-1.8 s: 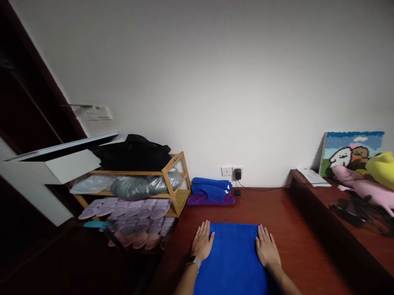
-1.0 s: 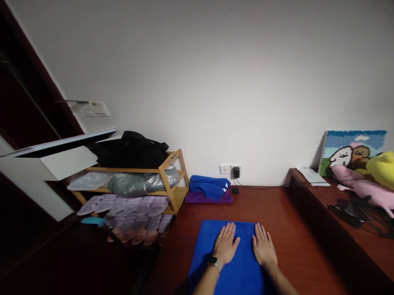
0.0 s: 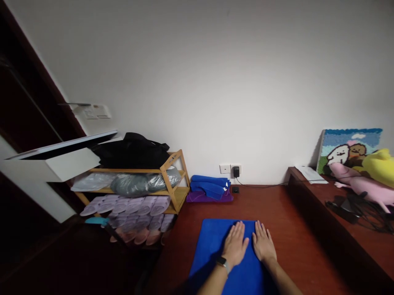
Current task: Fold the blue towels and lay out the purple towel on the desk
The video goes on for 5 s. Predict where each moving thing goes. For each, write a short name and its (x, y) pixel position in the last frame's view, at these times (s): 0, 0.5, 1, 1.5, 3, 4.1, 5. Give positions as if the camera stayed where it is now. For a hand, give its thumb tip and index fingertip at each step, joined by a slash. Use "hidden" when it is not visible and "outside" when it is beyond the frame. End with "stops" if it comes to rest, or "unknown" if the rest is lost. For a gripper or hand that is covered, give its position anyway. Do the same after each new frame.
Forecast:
left hand: (245, 241)/(244, 225) (216, 241)/(211, 227) (217, 239)/(211, 227) (221, 239)/(218, 224) (219, 256)/(216, 239) (204, 266)/(198, 250) (210, 286)/(208, 264)
right hand: (253, 235)/(256, 224) (253, 234)/(256, 223) (254, 248)/(258, 236) (255, 248)/(258, 235) (257, 268)/(261, 252) (260, 284)/(262, 265) (259, 286)/(262, 266)

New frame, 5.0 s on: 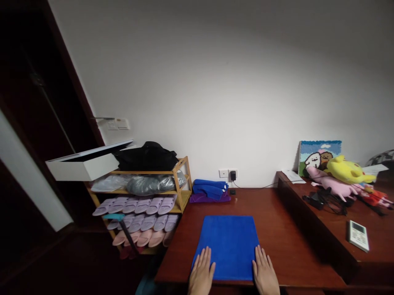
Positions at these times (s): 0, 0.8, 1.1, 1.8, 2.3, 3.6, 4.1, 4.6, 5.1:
left hand: (213, 265)/(211, 248) (204, 268)/(206, 252) (211, 258)/(213, 247) (215, 239)/(214, 229) (213, 241)/(212, 229) (213, 227)/(208, 219) (214, 227)/(209, 219) (233, 224)/(233, 213) (224, 221)/(221, 213)
right hand: (252, 262)/(255, 249) (250, 242)/(252, 232) (250, 242)/(252, 233) (251, 243)/(253, 233) (246, 231)/(249, 222) (247, 232)/(250, 224) (245, 225)/(249, 218) stops

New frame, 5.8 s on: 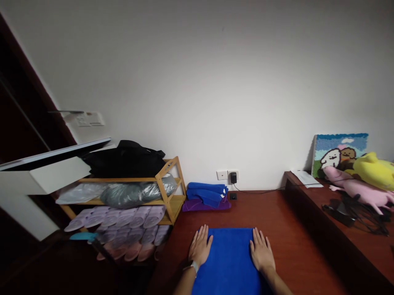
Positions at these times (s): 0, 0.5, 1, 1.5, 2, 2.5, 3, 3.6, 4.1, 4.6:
small square blue towel: (228, 262) (228, 262) (228, 262) (228, 262) (228, 262) (228, 262) (228, 262) (228, 262) (228, 262) (229, 282)
left hand: (211, 237)/(207, 226) (249, 251)/(248, 236) (207, 243)/(203, 231) (206, 243)/(205, 231) (192, 253)/(193, 237) (189, 265)/(188, 249) (210, 267)/(209, 249) (196, 268)/(196, 253) outside outside
right hand: (251, 242)/(254, 230) (251, 244)/(251, 233) (251, 243)/(254, 231) (251, 243)/(254, 231) (251, 243)/(254, 231) (252, 244)/(255, 232) (252, 244)/(255, 232) (255, 273)/(252, 255) outside outside

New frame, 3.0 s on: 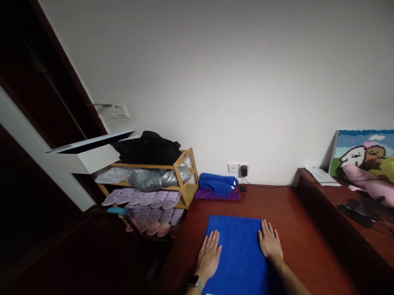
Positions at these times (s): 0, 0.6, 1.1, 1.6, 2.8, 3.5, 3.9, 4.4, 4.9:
small square blue towel: (235, 252) (235, 252) (235, 252) (238, 258) outside outside (283, 208) (279, 217) (279, 218)
left hand: (220, 246)/(219, 231) (208, 245)/(208, 233) outside/(204, 277) outside outside/(198, 292) (229, 273)/(228, 273) (251, 184)/(253, 181) (250, 234)/(255, 237) (250, 219)/(252, 216)
right hand: (259, 231)/(263, 221) (262, 256)/(260, 241) outside/(260, 293) outside outside outside (345, 195)/(335, 191) unknown

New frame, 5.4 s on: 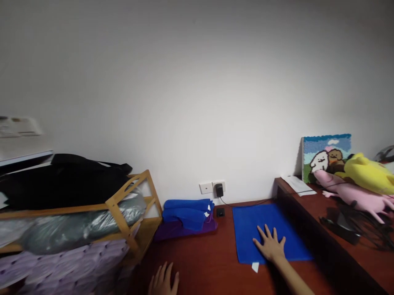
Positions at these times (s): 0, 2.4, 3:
small square blue towel: (266, 232) (269, 244) (269, 244)

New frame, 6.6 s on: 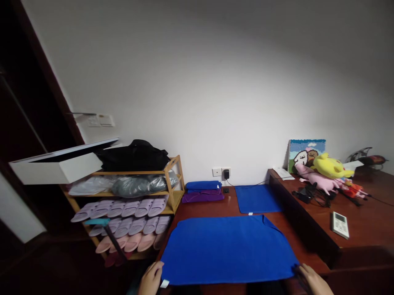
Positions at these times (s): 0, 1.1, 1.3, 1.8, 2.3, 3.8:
left hand: (162, 266)/(165, 265) (184, 230)/(184, 220) (184, 225)/(185, 220) (184, 226)/(186, 219) (188, 226)/(188, 218) (185, 225)/(186, 218)
right hand: (298, 274)/(293, 271) (269, 225)/(272, 219) (267, 226)/(270, 220) (266, 226)/(269, 219) (265, 226)/(266, 218) (264, 222)/(268, 214)

